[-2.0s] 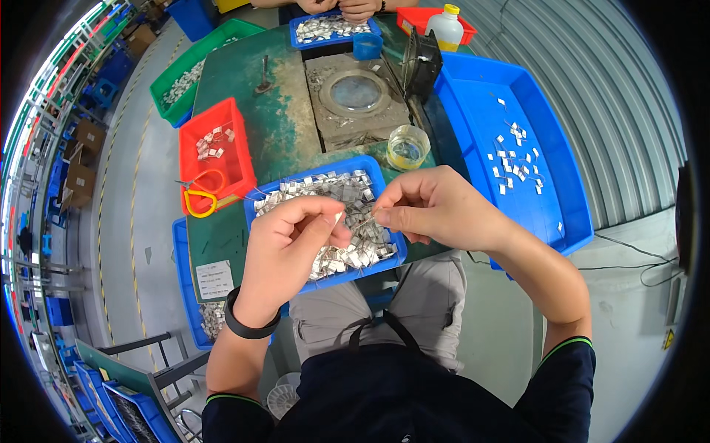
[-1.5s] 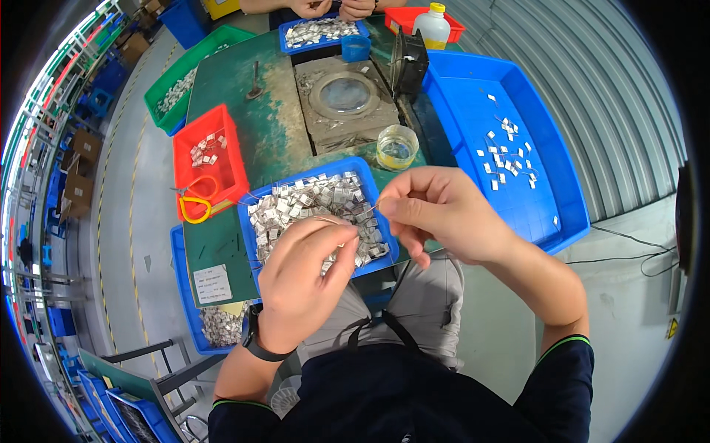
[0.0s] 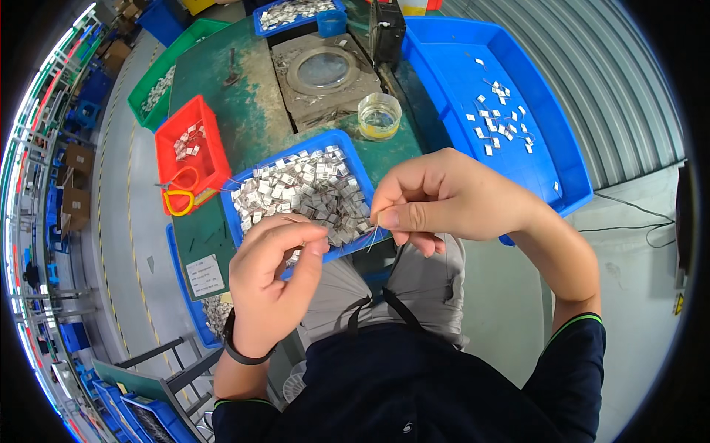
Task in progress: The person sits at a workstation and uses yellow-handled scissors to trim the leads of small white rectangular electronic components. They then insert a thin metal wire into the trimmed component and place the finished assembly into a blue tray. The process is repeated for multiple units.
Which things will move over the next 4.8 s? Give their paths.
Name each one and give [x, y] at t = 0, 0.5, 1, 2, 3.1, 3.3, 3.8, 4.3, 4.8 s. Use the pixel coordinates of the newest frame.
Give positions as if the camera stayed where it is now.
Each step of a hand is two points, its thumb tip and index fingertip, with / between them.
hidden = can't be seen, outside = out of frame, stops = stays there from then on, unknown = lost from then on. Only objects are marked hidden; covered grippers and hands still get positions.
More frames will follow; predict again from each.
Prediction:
small white component with leads: hidden hidden [341, 240] hidden hidden [344, 238] [341, 236] [328, 219] [330, 162]
small white component with leads: [375, 221] [377, 212] [374, 201] [367, 178] [362, 180] [370, 179] [386, 173] [423, 120] hidden
left hand: [316, 245]/[318, 231] [323, 243]/[319, 228] [343, 250]/[301, 239] [362, 243]/[337, 255] [340, 240]/[314, 229] [330, 239]/[308, 228] [326, 236]/[306, 227] [321, 226]/[315, 211] [362, 102]/[359, 94]
right hand: [386, 218]/[388, 228] [387, 206]/[388, 219] [371, 194]/[362, 180] [360, 218]/[358, 167] [355, 222]/[354, 167] [361, 222]/[359, 167] [381, 195]/[379, 154] [427, 122]/[425, 128] [397, 98]/[402, 96]

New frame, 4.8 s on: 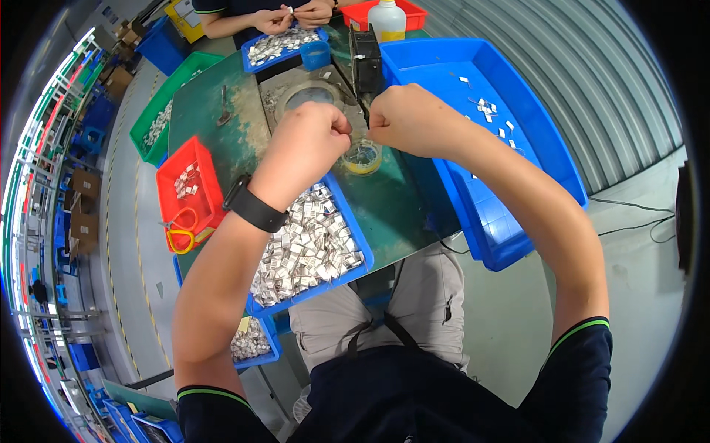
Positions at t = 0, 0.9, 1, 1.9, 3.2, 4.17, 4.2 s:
small white component with leads: [311, 205] [314, 126] [314, 119] [250, 253] [356, 254] hidden hidden
left hand: [343, 140]/[340, 132] [339, 138]/[336, 128] [314, 127]/[308, 118] [248, 260]/[242, 250] [349, 253]/[353, 241] [354, 144]/[348, 139] [353, 143]/[347, 138]
right hand: [376, 133]/[381, 130] [373, 131]/[375, 129] [365, 113]/[366, 114] [306, 116]/[318, 117] [377, 265]/[385, 262] [404, 268]/[404, 257] [404, 267]/[404, 256]

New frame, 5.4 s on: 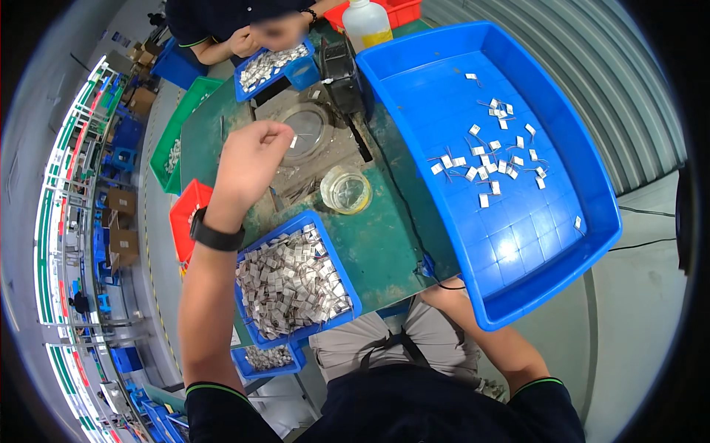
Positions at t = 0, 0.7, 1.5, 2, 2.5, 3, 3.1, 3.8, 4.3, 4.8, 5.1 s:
small white component with leads: [293, 142] [465, 162] hidden hidden hidden hidden hidden hidden hidden hidden hidden
small white component with leads: hidden hidden hidden hidden [283, 302] [313, 323] [313, 322] [328, 320] [325, 335] [318, 317] [319, 316]
small white component with leads: hidden hidden hidden hidden [320, 312] [337, 333] [344, 334] [356, 318] [367, 316] [356, 324] [356, 325]
left hand: [288, 135]/[286, 135] [415, 126]/[413, 116] [302, 258]/[301, 247] [265, 288]/[263, 289] [286, 313]/[286, 293] [327, 347]/[318, 316] [328, 346]/[317, 315] [348, 339]/[323, 331] [334, 340]/[313, 338] [342, 345]/[322, 309] [347, 346]/[325, 305]
right hand: [415, 278]/[421, 252] [419, 276]/[420, 265] [345, 268]/[337, 256] [327, 271]/[326, 260] [321, 322]/[326, 310] [335, 345]/[337, 331] [342, 345]/[344, 333] [350, 326]/[355, 318] [358, 330]/[368, 321] [351, 334]/[350, 326] [349, 333]/[350, 327]

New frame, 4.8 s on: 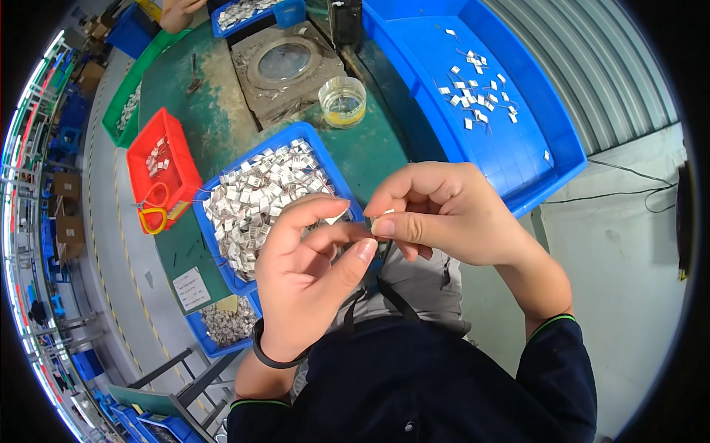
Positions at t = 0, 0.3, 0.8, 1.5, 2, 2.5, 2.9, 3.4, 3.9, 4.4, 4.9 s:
small white component with leads: [334, 217] [335, 217] [343, 213] [339, 224] [330, 223] [345, 252] [358, 266] [355, 251] [357, 253] [357, 255] [351, 251]
small white component with leads: [386, 214] [385, 215] [387, 228] [388, 221] [390, 229] [365, 202] [363, 211] [377, 204] [386, 208] stops
left hand: [363, 252]/[340, 204] [370, 252]/[342, 201] [368, 262]/[348, 199] [365, 258]/[344, 211] [354, 255]/[337, 211] [344, 264]/[330, 249] [354, 278]/[341, 256] [349, 259]/[326, 246] [343, 257]/[320, 251] stops
right hand: [382, 225]/[375, 220] [379, 225]/[375, 223] [381, 236]/[374, 235] [382, 233]/[371, 230] [385, 238]/[374, 236] [373, 216]/[370, 197] [363, 242]/[355, 199] [367, 238]/[370, 192] [374, 244]/[378, 200] [378, 239]/[382, 197] [383, 230]/[383, 196]

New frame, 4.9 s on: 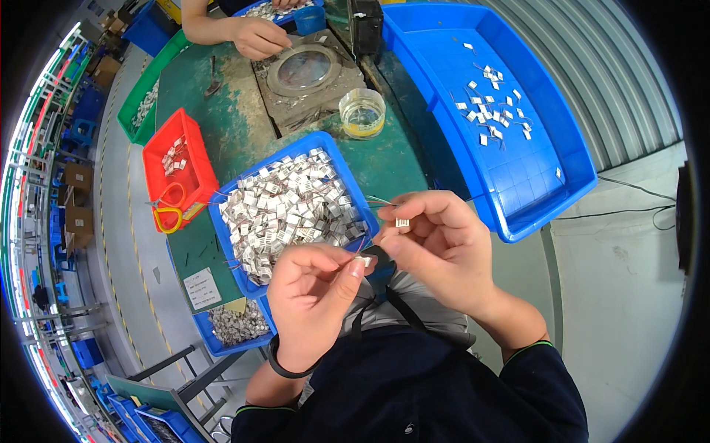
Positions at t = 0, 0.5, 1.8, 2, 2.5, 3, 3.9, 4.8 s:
small white component with leads: [365, 261] [346, 105] hidden hidden hidden hidden hidden [367, 192]
small white component with leads: [403, 223] [448, 105] hidden hidden hidden [316, 58] hidden hidden
left hand: [355, 270]/[332, 263] [336, 124]/[331, 116] [298, 87]/[293, 80] [289, 84]/[285, 78] [266, 86]/[262, 81] [268, 81]/[268, 75] [284, 78]/[286, 76] [358, 198]/[359, 186]
right hand: [397, 243]/[399, 211] [457, 115]/[456, 98] [372, 100]/[376, 101] [357, 78]/[359, 78] [306, 68]/[310, 67] [320, 55]/[325, 52] [443, 320]/[430, 302] [411, 227]/[407, 192]

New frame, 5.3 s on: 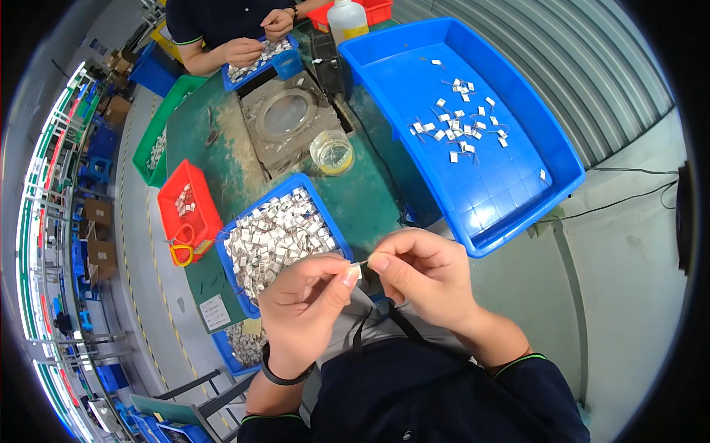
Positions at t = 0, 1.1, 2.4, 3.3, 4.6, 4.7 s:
yellow-handled scissors: [182, 246] [182, 246] [182, 246] [182, 246] [371, 357] [373, 357]
small white component with leads: [355, 271] [373, 320] [368, 322] [274, 357] [342, 343] [345, 342]
left hand: [347, 276]/[346, 266] [365, 322]/[369, 312] [365, 327]/[362, 320] [269, 357]/[271, 351] [342, 350]/[339, 345] [344, 348]/[342, 345]
right hand: [380, 260]/[375, 260] [377, 311]/[370, 308] [376, 324]/[373, 316] [194, 260]/[192, 246] [357, 360]/[350, 348] [360, 360]/[356, 349]

